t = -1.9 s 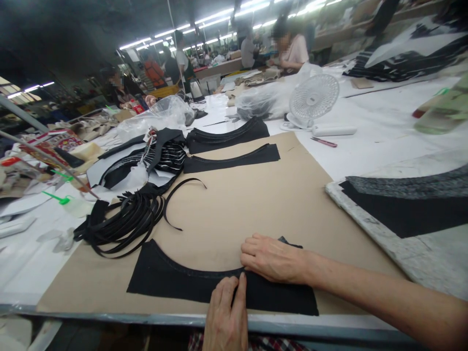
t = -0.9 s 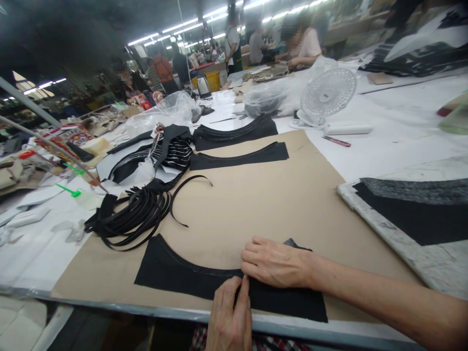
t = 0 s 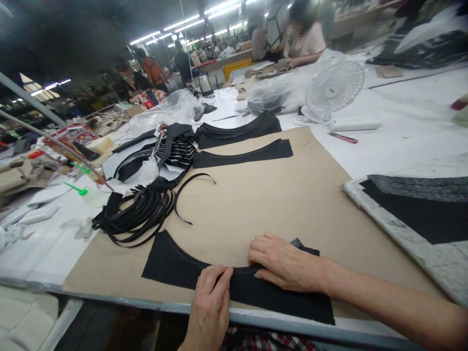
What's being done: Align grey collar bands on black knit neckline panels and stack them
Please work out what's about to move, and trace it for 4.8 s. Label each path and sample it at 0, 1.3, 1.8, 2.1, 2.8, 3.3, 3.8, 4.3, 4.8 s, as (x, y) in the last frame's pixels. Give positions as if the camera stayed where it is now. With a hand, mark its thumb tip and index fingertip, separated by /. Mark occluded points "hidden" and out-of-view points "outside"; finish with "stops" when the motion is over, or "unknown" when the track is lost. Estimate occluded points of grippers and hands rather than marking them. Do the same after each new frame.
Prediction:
left hand: (223, 283)/(234, 268) (249, 282)/(261, 271) (249, 293)/(256, 270) (251, 299)/(259, 279) (252, 282)/(256, 267) (266, 270)/(279, 265) (271, 289)/(281, 272) (279, 268)/(288, 258) (282, 263)/(297, 260)
right hand: (259, 274)/(258, 271) (268, 270)/(269, 277) (272, 278)/(268, 278) (272, 278)/(270, 279) (276, 274)/(268, 267) (287, 265)/(289, 264) (295, 269)/(294, 272) (297, 277)/(292, 257) (305, 259)/(303, 259)

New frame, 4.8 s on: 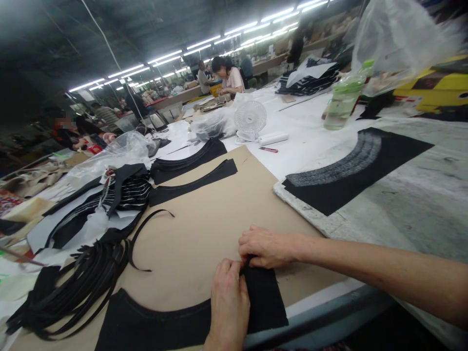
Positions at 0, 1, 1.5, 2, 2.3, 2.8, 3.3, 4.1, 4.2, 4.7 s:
left hand: (235, 276)/(247, 267) (243, 289)/(250, 264) (243, 288)/(250, 264) (243, 299)/(249, 275) (244, 295)/(249, 273) (250, 270)/(258, 264) (251, 261)/(260, 263) (239, 243)/(243, 250) (235, 241)/(239, 247) (244, 279)/(253, 259)
right hand: (252, 264)/(250, 265) (266, 257)/(261, 260) (267, 257)/(254, 255) (263, 277)/(248, 266) (264, 266)/(252, 258) (268, 266)/(264, 261) (268, 266)/(268, 264) (270, 268)/(269, 267) (270, 268)/(269, 266) (262, 259)/(254, 264)

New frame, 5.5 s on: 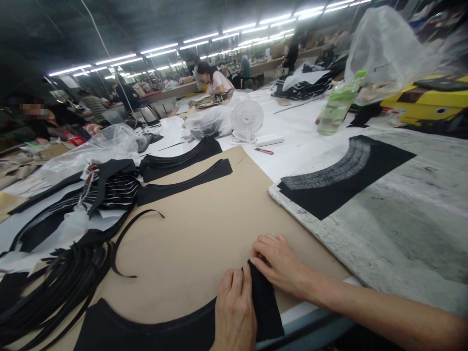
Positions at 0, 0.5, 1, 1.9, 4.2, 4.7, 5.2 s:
black neckline panel with folded edge: (191, 331) (191, 331) (191, 331) (191, 331) (191, 331) (140, 329) (185, 251)
left hand: (239, 291)/(248, 263) (241, 292)/(247, 265) (241, 291)/(247, 265) (242, 299)/(248, 272) outside/(149, 323) (124, 332)/(140, 301) (127, 271)/(142, 262)
right hand: (255, 257)/(259, 264) (256, 254)/(255, 261) (256, 256)/(255, 262) (256, 251)/(254, 252) unknown

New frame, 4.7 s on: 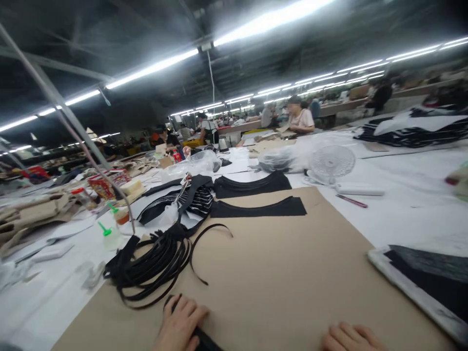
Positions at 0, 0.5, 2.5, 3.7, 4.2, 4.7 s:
black neckline panel with folded edge: (209, 344) (264, 287) (252, 213) (261, 212) stops
black neckline panel with grey edge: (442, 283) (442, 283) outside hidden hidden (457, 349)
left hand: (192, 335)/(207, 312) (208, 274)/(218, 272) (286, 213)/(290, 210) (417, 281)/(440, 281) (444, 292)/(457, 288) (391, 294)/(395, 313)

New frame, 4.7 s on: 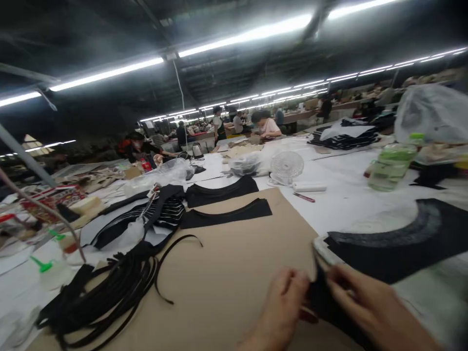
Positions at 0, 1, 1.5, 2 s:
black neckline panel with grey edge: (331, 305) outside stops
thin black strip: (161, 260) (161, 260) (159, 255) (192, 275)
left hand: (304, 273)/(312, 287) (133, 332)/(139, 315) (156, 284)/(164, 281) (191, 271)/(198, 277)

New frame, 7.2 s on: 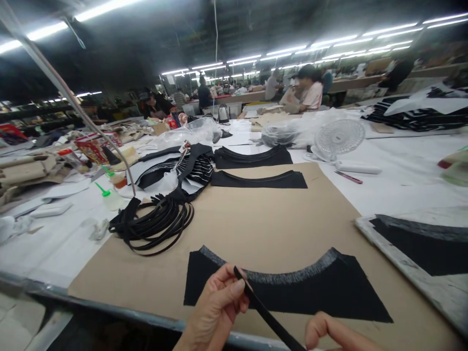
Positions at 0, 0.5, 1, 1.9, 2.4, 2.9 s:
thin black strip: (269, 318) hidden hidden (282, 304) (275, 284) (275, 280)
left hand: (246, 282)/(243, 278) outside (271, 342)/outside (260, 298)/(262, 311) (260, 278)/(260, 287) (261, 274)/(259, 283)

